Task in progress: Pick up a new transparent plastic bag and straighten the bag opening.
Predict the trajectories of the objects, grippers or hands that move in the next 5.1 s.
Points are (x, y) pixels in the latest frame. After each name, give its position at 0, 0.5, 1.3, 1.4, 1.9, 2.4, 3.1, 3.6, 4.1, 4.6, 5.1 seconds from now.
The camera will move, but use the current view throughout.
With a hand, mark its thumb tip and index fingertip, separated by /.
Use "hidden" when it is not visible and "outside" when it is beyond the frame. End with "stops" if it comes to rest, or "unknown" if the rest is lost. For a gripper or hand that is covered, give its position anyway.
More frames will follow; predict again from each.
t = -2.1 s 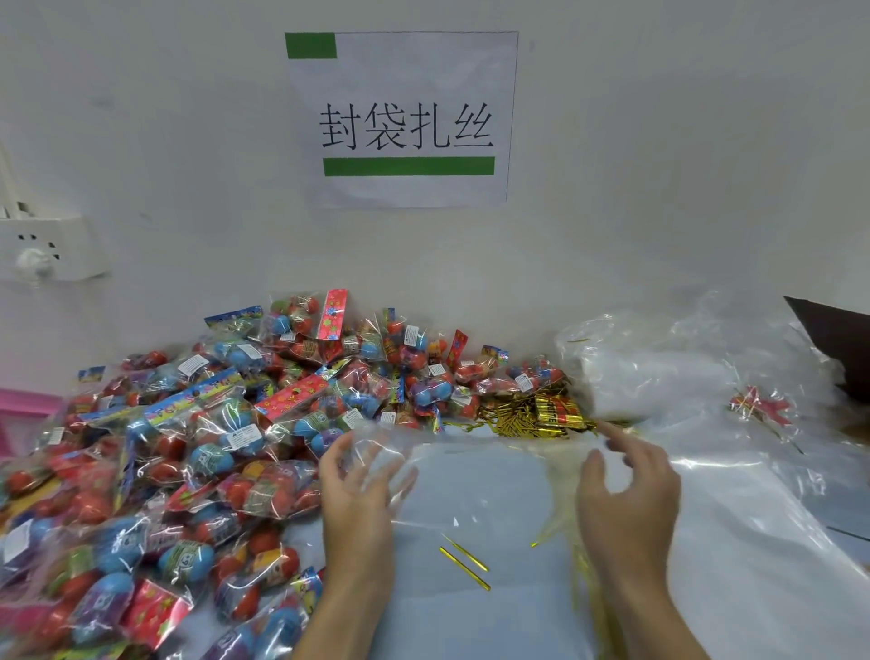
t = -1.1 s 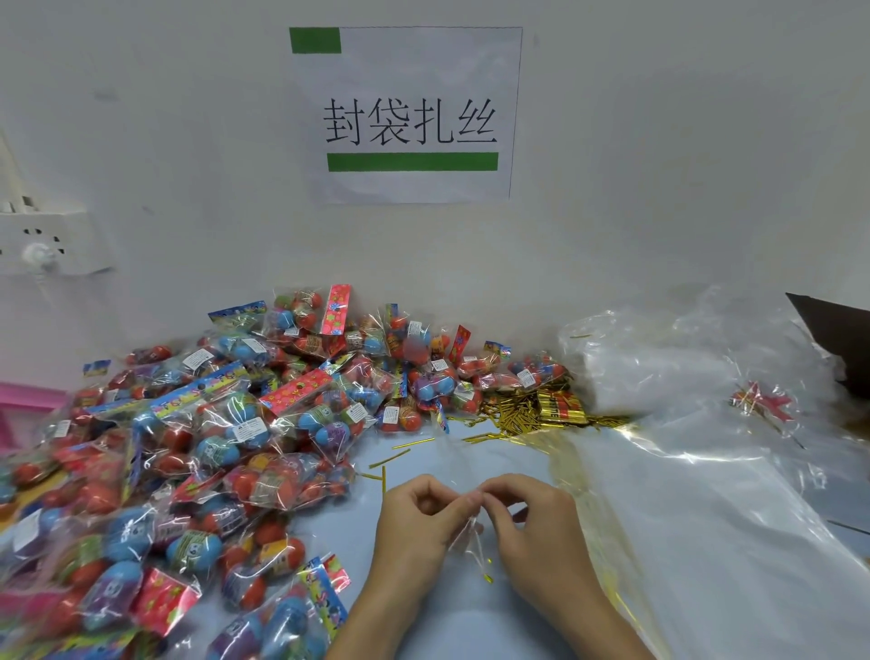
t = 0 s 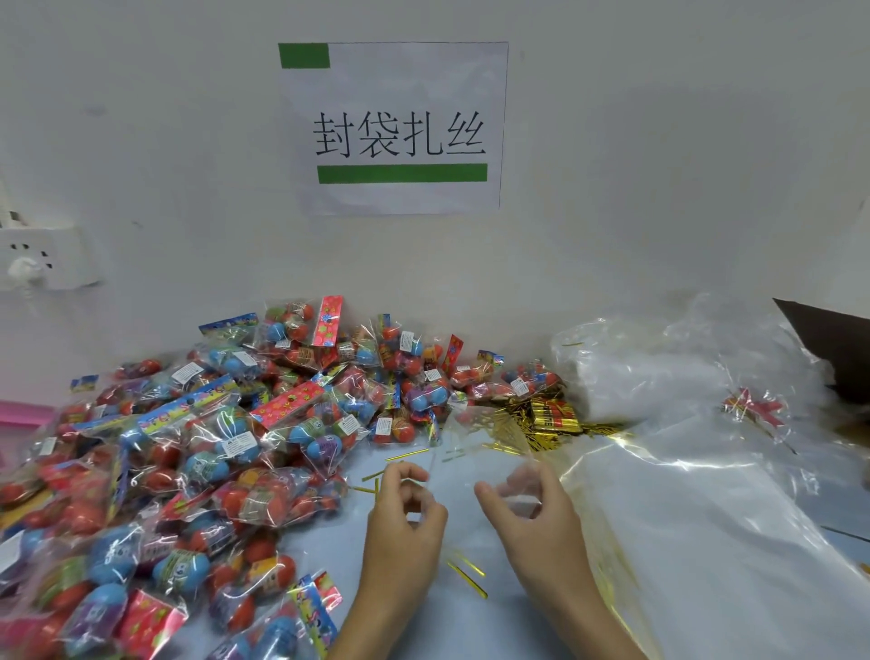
transparent plastic bag: (469, 483) (461, 496) (474, 535) (474, 534) (480, 499) (464, 500) (469, 511) (465, 507) (479, 503) (478, 490) (469, 488)
left hand: (432, 495)/(430, 482) (398, 482)/(396, 503) (482, 523)/(453, 492) (428, 514)/(440, 495) (460, 507)/(450, 511) (408, 492)/(413, 469) (402, 526)/(417, 487) (403, 519)/(413, 467) (447, 519)/(455, 487) (424, 498)/(439, 486) (406, 506)/(411, 440)
right hand: (476, 484)/(502, 487) (521, 506)/(536, 521) (506, 523)/(522, 535) (536, 521)/(531, 517) (482, 495)/(500, 477) (531, 490)/(527, 457) (539, 491)/(533, 469) (529, 474)/(531, 465) (501, 485)/(505, 463) (514, 490)/(508, 475) (513, 490)/(515, 454)

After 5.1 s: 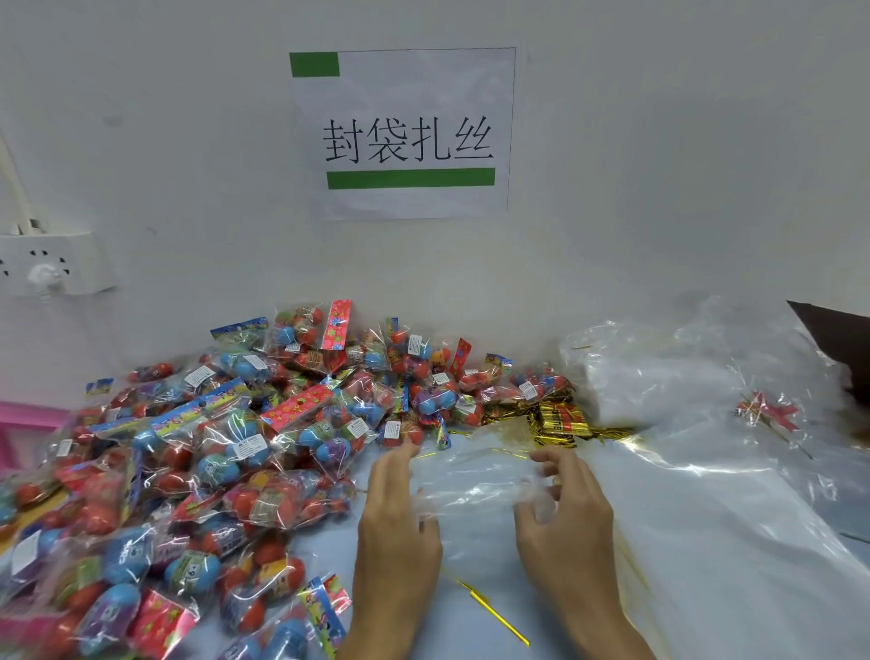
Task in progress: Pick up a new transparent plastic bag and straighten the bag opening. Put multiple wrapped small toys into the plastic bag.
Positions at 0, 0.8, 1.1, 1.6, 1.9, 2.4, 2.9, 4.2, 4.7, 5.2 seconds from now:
transparent plastic bag: (478, 490) (489, 480) (478, 474) (489, 461) stops
toy egg packet with red header, mostly blue eggs: (319, 430) (319, 430) (319, 430) (319, 430) (331, 402) (424, 381) (467, 480) (486, 506) (508, 517) (497, 508)
toy egg packet with red header, mostly red eggs: (261, 504) (261, 504) (261, 504) (261, 504) (261, 504) (261, 504) (261, 504) (335, 455) (434, 475) (466, 489)
left hand: (414, 509)/(420, 443) (458, 505)/(452, 448) (457, 504)/(455, 475) (377, 447)/(343, 404) (350, 436)/(333, 393) (403, 392)/(408, 374) (413, 471)/(436, 453) (268, 432)/(295, 436) (384, 461)/(399, 452) (417, 468)/(418, 467)
right hand: (523, 494)/(525, 457) (544, 486)/(554, 459) (518, 488)/(550, 447) (495, 497)/(493, 436) (499, 495)/(492, 436) (511, 483)/(489, 459) (470, 494)/(463, 481) (477, 491)/(468, 497) (476, 486)/(484, 474) (493, 475)/(471, 464)

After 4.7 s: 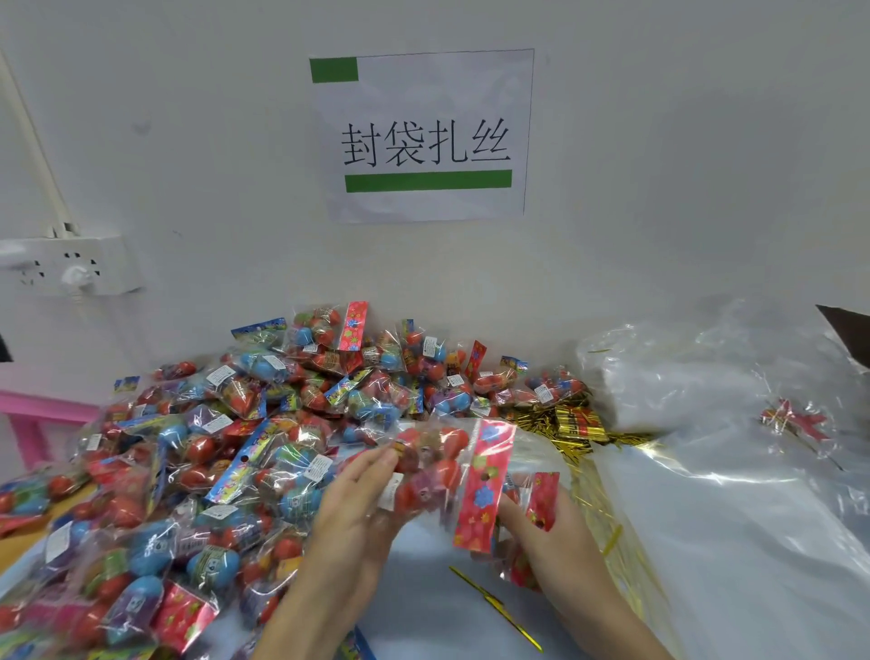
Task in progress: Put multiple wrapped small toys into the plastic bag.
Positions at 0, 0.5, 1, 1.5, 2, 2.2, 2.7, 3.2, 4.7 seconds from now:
transparent plastic bag: (523, 456) (523, 456) (523, 456) (523, 456) (479, 460) (477, 463) (484, 454) (502, 435) (497, 421)
toy egg packet with red header, mostly blue eggs: (523, 524) (513, 515) (519, 541) (543, 526) (559, 519) (538, 541) (533, 553) (552, 529) (542, 516)
toy egg packet with red header, mostly red eggs: (449, 479) (481, 493) (498, 498) (529, 475) (554, 471) (533, 494) (530, 510) (557, 482) (550, 460)
left hand: (399, 463)/(414, 454) (432, 471)/(433, 469) (464, 487)/(455, 474) (465, 458)/(466, 444) (463, 492)/(441, 440) (450, 493)/(451, 458) (445, 491)/(453, 450) (461, 507)/(495, 462) (478, 462)/(386, 441)
right hand: (491, 490)/(498, 478) (508, 479)/(485, 468) (484, 502)/(489, 471) (516, 486)/(521, 448) (550, 475)/(555, 450) (525, 491)/(530, 460) (525, 493)/(527, 474) (547, 466)/(557, 455) (540, 471)/(545, 447)

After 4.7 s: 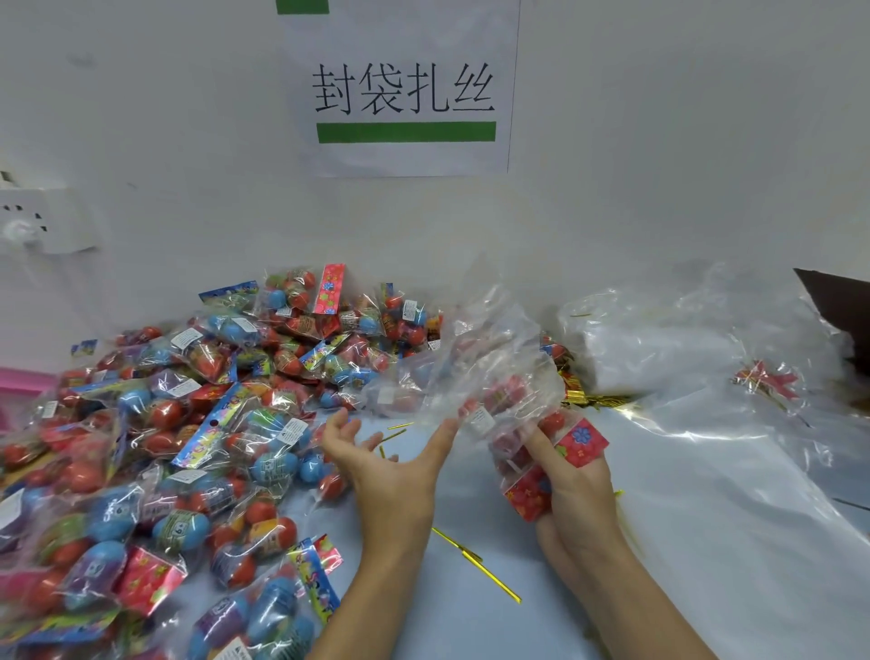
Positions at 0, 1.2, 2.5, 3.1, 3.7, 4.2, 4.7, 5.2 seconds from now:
transparent plastic bag: (476, 367) (486, 418) (502, 413) (518, 399) (533, 397) (501, 409) (513, 440) (520, 445)
toy egg packet with red header, mostly blue eggs: (521, 463) (503, 466) (506, 446) (528, 453) (540, 454) (525, 442) (513, 468) (510, 469)
toy egg packet with red header, mostly red eggs: (530, 415) (506, 416) (516, 406) (532, 410) (551, 416) (522, 420) (513, 450) (511, 451)
left hand: (457, 420)/(362, 402) (520, 478)/(512, 439) (472, 473)/(488, 448) (447, 460)/(454, 454) (443, 419)/(427, 422) (476, 429)/(441, 411) (477, 427)/(488, 407) (469, 422)/(480, 402)
right hand: (520, 428)/(525, 407) (505, 435)/(498, 409) (514, 440)/(523, 418) (538, 410)/(529, 416) (545, 407)/(544, 413) (501, 425)/(516, 421) (475, 454)/(492, 419) (478, 447)/(500, 414)

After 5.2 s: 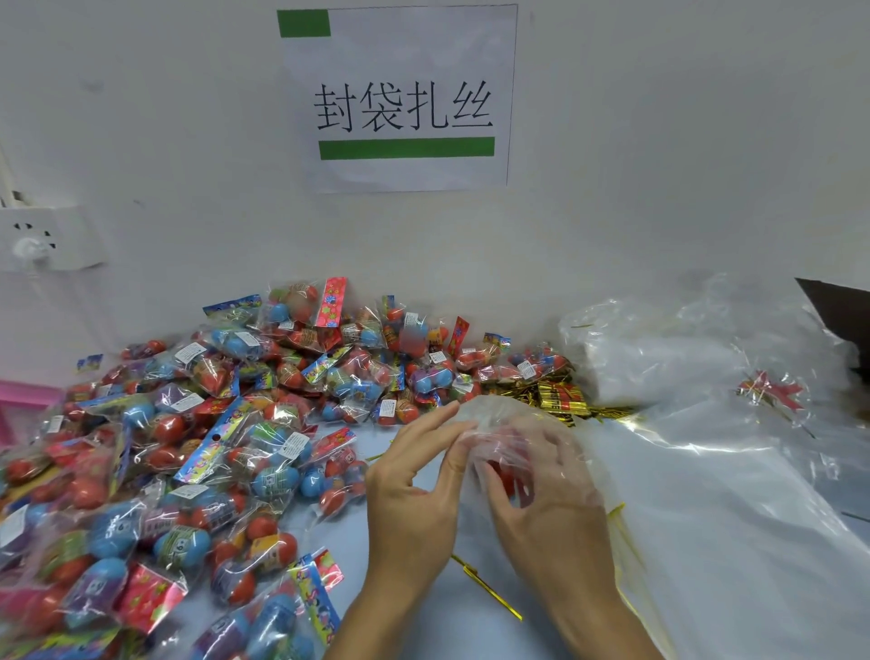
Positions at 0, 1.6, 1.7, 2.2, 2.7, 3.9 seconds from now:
transparent plastic bag: (519, 460) (495, 504) (495, 500) (483, 499) (486, 489) (475, 446)
toy egg packet with red header, mostly blue eggs: (511, 483) (469, 518) (474, 514) (474, 516) (468, 507) (475, 440)
toy egg packet with red header, mostly red eggs: (511, 465) (477, 485) (474, 483) (467, 486) (466, 474) (476, 467)
left hand: (468, 437)/(479, 417) (428, 425)/(439, 404) (411, 423)/(407, 393) (416, 446)/(426, 440) (391, 442)/(384, 422) (413, 421)/(414, 412)
right hand: (478, 461)/(500, 428) (456, 498)/(435, 461) (466, 488)/(443, 450) (469, 512)/(435, 472) (451, 512)/(444, 446) (483, 440)/(475, 430)

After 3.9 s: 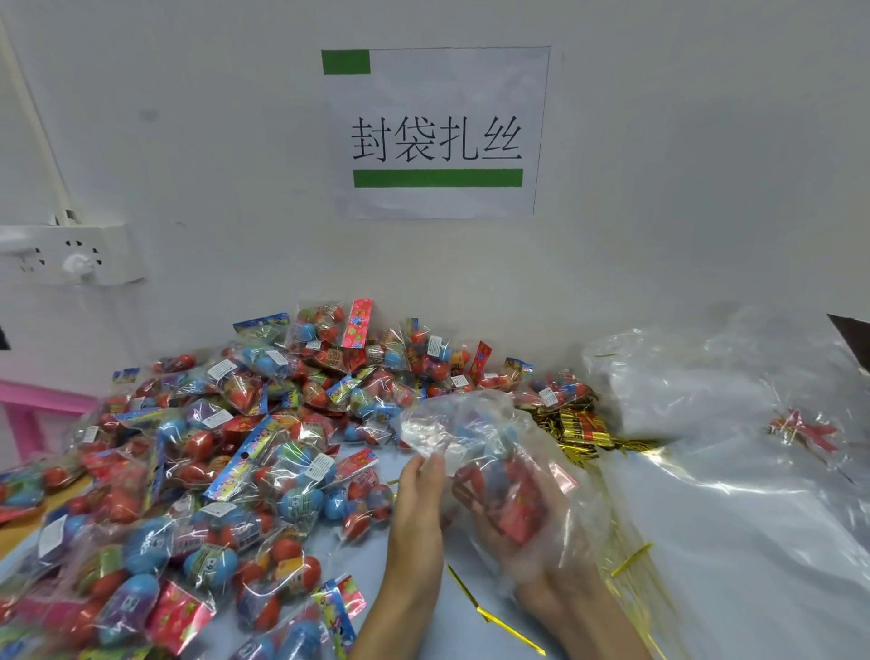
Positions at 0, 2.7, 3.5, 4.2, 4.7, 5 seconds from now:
transparent plastic bag: (500, 476) (495, 489) (480, 448) (501, 471) (491, 429) (506, 428)
toy egg packet with red header, mostly blue eggs: (500, 469) (487, 495) (475, 453) (501, 487) (478, 451) (486, 457)
toy egg packet with red header, mostly red eggs: (500, 497) (509, 481) (510, 444) (537, 484) (512, 450) (516, 451)
left hand: (442, 450)/(439, 438) (437, 442)/(445, 448) (433, 396)/(424, 413) (413, 446)/(401, 465) (409, 435)/(406, 454) (419, 428)/(409, 441)
right hand: (507, 469)/(500, 460) (485, 476)/(491, 517) (511, 353)/(518, 385) (576, 444)/(602, 470) (586, 370)/(577, 399) (612, 377)/(600, 391)

